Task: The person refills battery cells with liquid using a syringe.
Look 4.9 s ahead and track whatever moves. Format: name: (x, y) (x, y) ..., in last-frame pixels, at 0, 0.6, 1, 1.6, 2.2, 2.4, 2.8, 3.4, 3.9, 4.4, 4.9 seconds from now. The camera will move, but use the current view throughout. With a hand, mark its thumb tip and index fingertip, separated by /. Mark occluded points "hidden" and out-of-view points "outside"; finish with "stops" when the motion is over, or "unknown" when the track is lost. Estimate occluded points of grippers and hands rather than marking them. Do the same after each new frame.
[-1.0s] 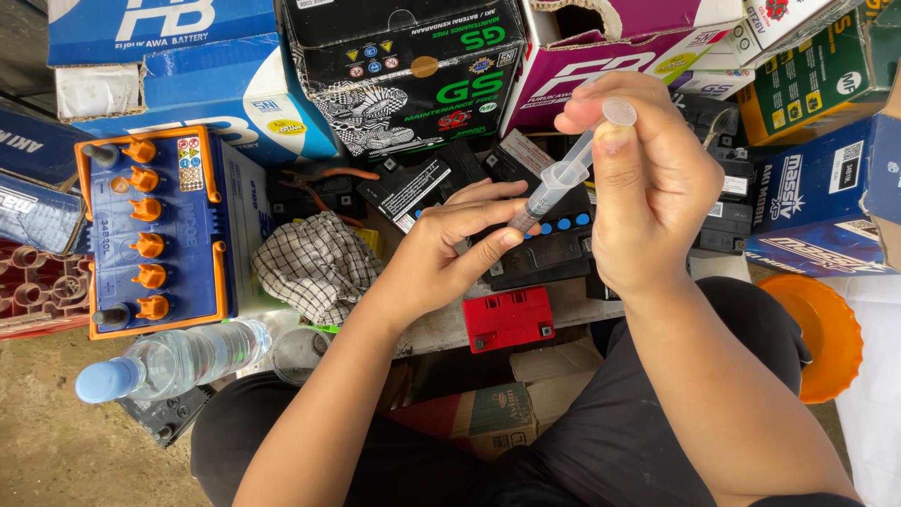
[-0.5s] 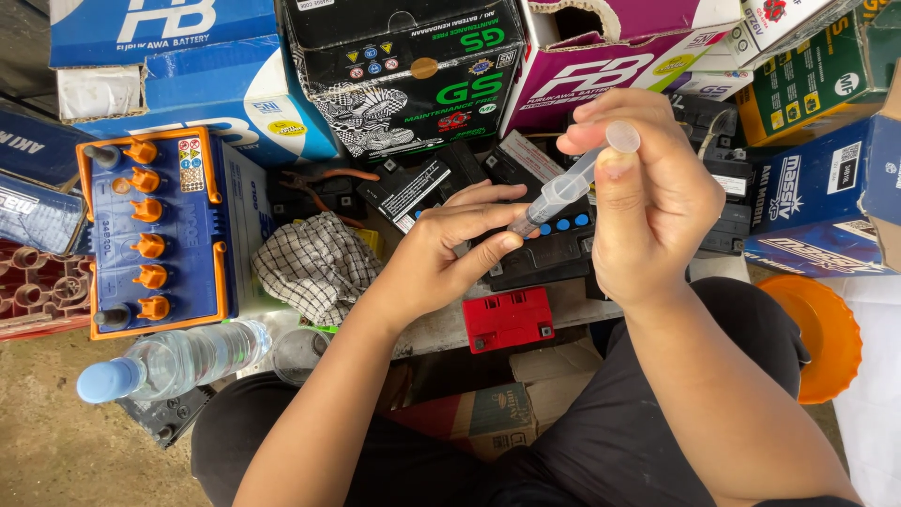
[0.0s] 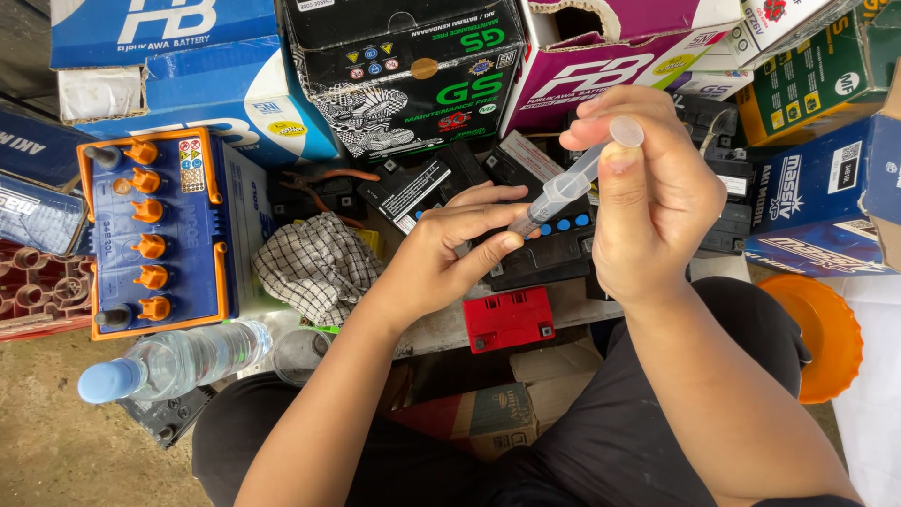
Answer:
right hand: (605, 147)/(574, 136) (611, 135)/(582, 122) (617, 131)/(588, 114) (617, 129)/(586, 117) (621, 126)/(589, 111) (623, 125)/(590, 109) (629, 120)/(597, 106) (637, 120)/(611, 98) (642, 116)/(612, 99) (652, 110)/(617, 97) (661, 104)/(624, 91)

